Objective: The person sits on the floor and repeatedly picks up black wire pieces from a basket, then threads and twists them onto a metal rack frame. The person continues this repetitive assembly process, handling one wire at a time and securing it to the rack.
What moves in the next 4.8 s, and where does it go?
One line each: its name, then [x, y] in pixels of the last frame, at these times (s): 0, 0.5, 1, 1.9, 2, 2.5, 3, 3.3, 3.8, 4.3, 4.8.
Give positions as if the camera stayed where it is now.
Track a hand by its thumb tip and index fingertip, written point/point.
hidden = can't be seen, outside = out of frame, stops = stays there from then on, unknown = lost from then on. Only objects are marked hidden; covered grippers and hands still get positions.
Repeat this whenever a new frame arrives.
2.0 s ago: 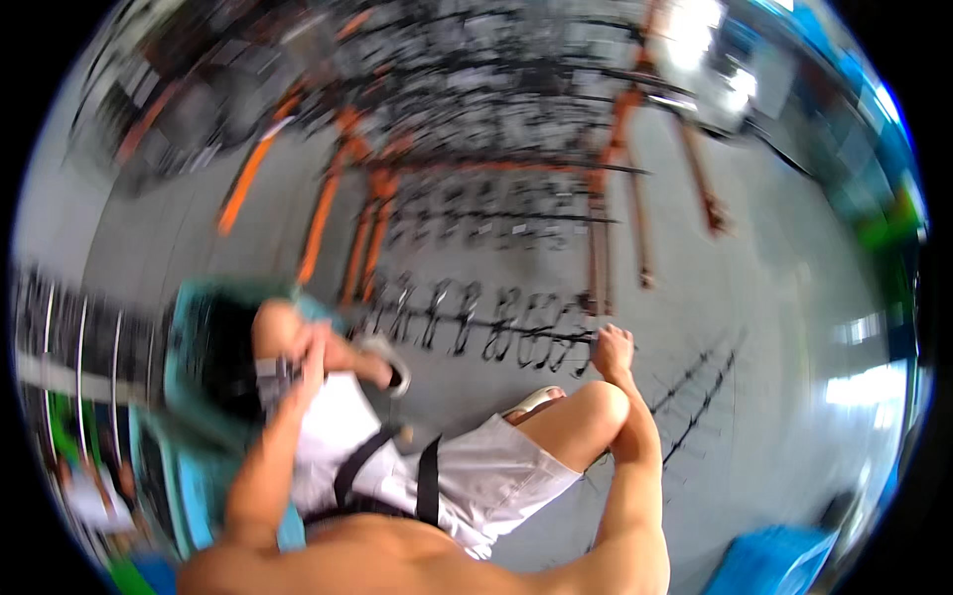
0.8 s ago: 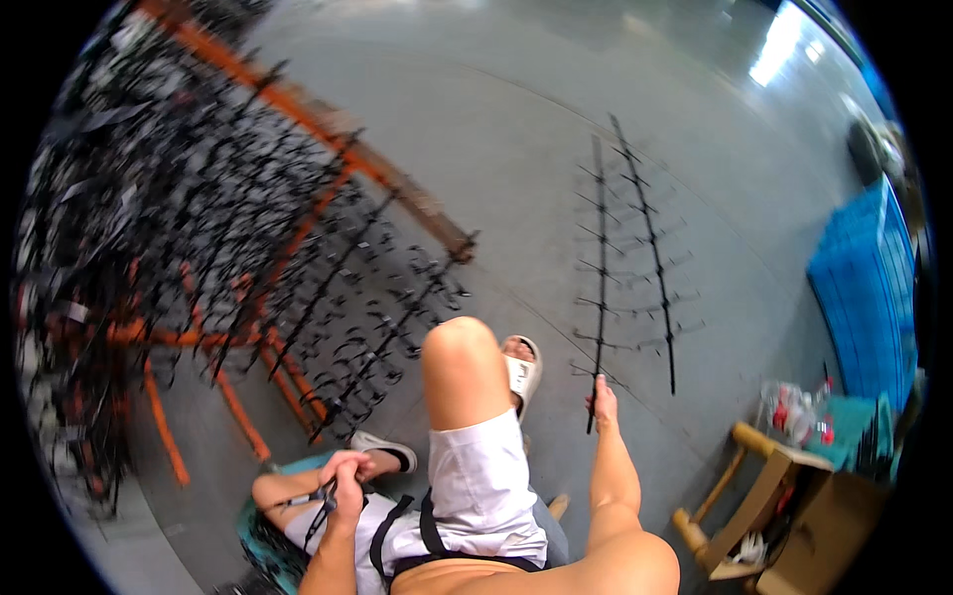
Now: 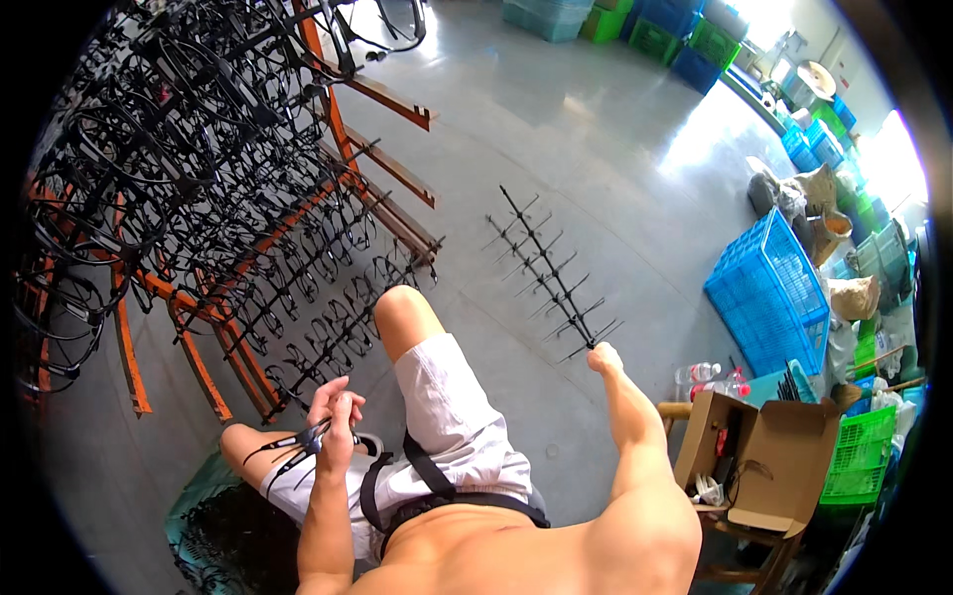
black rod with wire hooks: [554, 286] [582, 285] [463, 319] [324, 326] [321, 325] [331, 324] [307, 327] stops
black plastic loop frame: [305, 443] [313, 421] [290, 356] [262, 442] [255, 446] [241, 456] [297, 469] [274, 453] [225, 465] [197, 383] [250, 417]
black plastic loop frame: [298, 446] [307, 425] [287, 359] [258, 458] [251, 462] [247, 465] [272, 478] [237, 507] [212, 476] [248, 501] [278, 470]
left hand: [344, 396]/[347, 381] [356, 375]/[362, 362] [269, 305]/[294, 297] [238, 409]/[244, 409] [230, 416]/[235, 417] [216, 450]/[218, 440] [312, 441]/[289, 420] [256, 466]/[232, 454] [191, 449]/[193, 435] [237, 440]/[225, 433] [269, 433]/[266, 430]
right hand: [582, 350]/[592, 358] [630, 407]/[634, 409] [719, 337]/[729, 336] [437, 217]/[440, 205] [431, 214]/[431, 205] [436, 210]/[420, 204] [293, 427]/[287, 442] [274, 398]/[275, 407] [245, 462]/[229, 461] [190, 350]/[186, 359] [228, 390]/[230, 390]

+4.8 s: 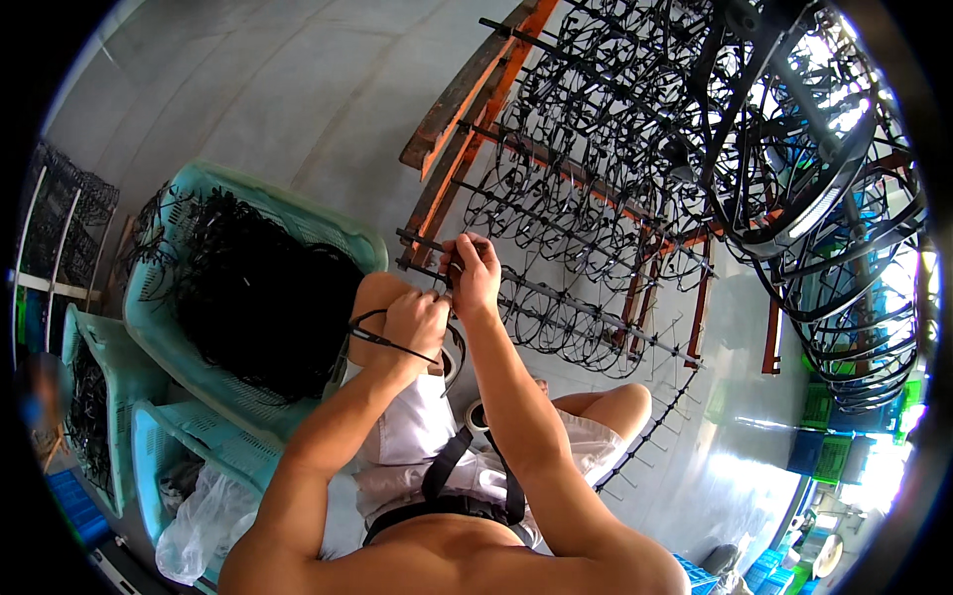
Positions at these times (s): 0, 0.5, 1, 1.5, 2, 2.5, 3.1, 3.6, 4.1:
black plastic loop frame: [453, 286] [449, 289] [443, 294] [450, 272] [451, 265] [464, 276] [464, 276] hidden hidden
black plastic loop frame: [399, 339] [396, 336] [393, 336] [390, 295] [387, 278] [426, 367] [613, 324] [503, 295] [502, 295]
left hand: [440, 312]/[442, 306] [436, 310]/[437, 307] [436, 297]/[436, 283] [448, 290]/[432, 285] [444, 267]/[432, 269] [503, 417]/[511, 365] [463, 332]/[476, 325] [498, 321]/[494, 308] [502, 312]/[494, 298]
right hand: [464, 238]/[463, 239] [466, 237]/[463, 239] [464, 244]/[463, 246] [473, 231]/[458, 232] [480, 233]/[463, 232] [485, 339]/[444, 336] [624, 311]/[609, 307] [512, 252]/[512, 252] [514, 259]/[510, 258]

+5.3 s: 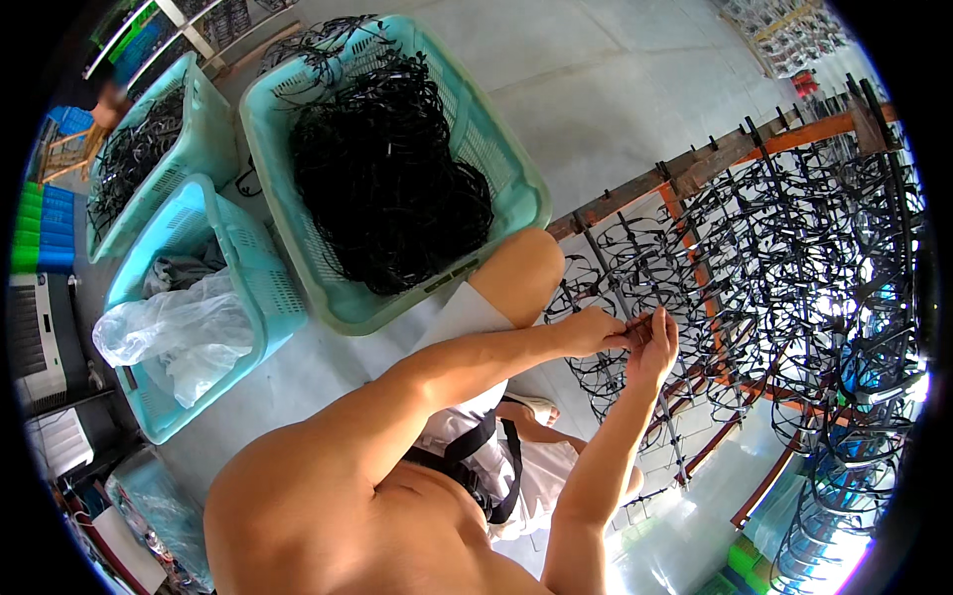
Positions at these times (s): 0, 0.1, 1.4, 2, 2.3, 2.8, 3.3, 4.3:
bunch of black plastic frames: hidden hidden [352, 171] [539, 278] [584, 379] [576, 399] [574, 372] [510, 450]
left hand: [625, 349]/[616, 339] [625, 347]/[616, 338] [331, 199]/[329, 174] [483, 274]/[506, 251] [585, 397]/[604, 378] [568, 416]/[569, 399] [557, 411]/[573, 387] [558, 478]/[592, 473]
right hand: [663, 310]/[657, 313] [663, 309]/[657, 311] [474, 289]/[479, 268] [502, 327]/[530, 293] [595, 402]/[568, 381] [602, 402]/[583, 403] [600, 393]/[588, 381] [714, 444]/[695, 446]

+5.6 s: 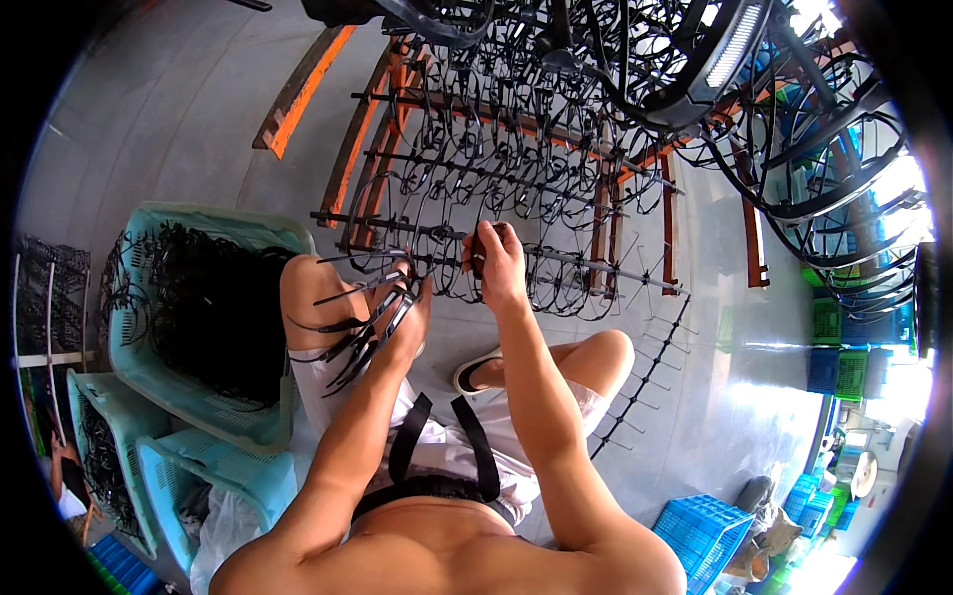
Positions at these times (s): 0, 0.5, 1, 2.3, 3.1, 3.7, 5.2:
bunch of black plastic frames: [372, 312] [371, 304] [365, 304] [406, 293] [444, 281] [463, 273] [443, 274]
black plastic loop frame: [479, 245] [477, 258] [482, 249] [521, 253] [528, 233] [540, 236] [538, 254]
left hand: [427, 281]/[409, 261] [429, 266]/[413, 236] [425, 268]/[412, 248] [483, 278]/[470, 277] [503, 272]/[478, 259] [505, 272]/[487, 275] [504, 266]/[486, 270]
right hand: [485, 225]/[481, 234] [487, 233]/[481, 242] [496, 225]/[492, 227] [533, 220]/[518, 223] [539, 200]/[533, 203] [546, 228]/[547, 204] [547, 228]/[539, 228]

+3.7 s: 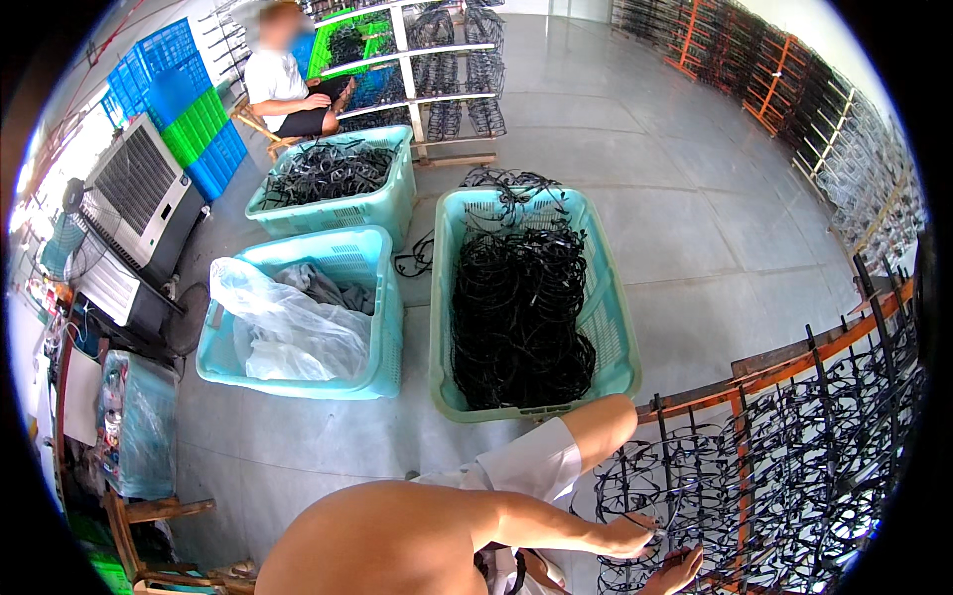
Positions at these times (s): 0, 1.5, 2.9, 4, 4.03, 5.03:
bunch of black plastic frames: [628, 518] [630, 506] hidden [616, 536] [616, 535] [609, 545]
left hand: [639, 547]/[633, 536] [652, 546]/[642, 535] [665, 533]/[657, 529] [647, 544]/[668, 537] [649, 542]/[669, 536] [660, 537]/[647, 550]
right hand: [682, 557]/[700, 547] [692, 559]/[686, 554] [621, 533]/[644, 523] outside/[639, 575] outside/[638, 576] outside/[628, 577]

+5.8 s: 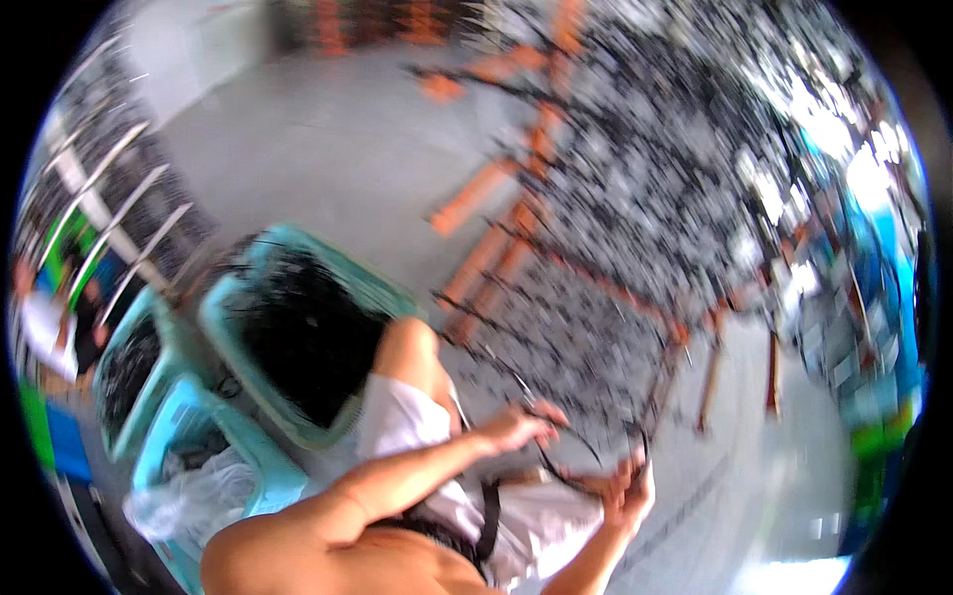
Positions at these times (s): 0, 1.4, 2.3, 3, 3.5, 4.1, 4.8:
bunch of black plastic frames: [533, 409] [559, 425] [558, 406] [561, 406] [567, 406] [568, 398] [553, 449]
black plastic loop frame: [633, 454] [632, 389] [621, 377] [619, 390] [623, 390] [621, 390] [625, 401]
left hand: [544, 430]/[557, 423] [561, 409]/[558, 397] [576, 399]/[566, 400] [578, 393]/[572, 398] [577, 390]/[574, 394] [579, 388]/[574, 394] [553, 437]/[565, 443]
right hand: [657, 458]/[641, 462] [640, 386]/[636, 378] [628, 367]/[623, 363] [626, 377]/[622, 381] [632, 373]/[625, 378] [631, 371]/[624, 374] [565, 479]/[592, 449]

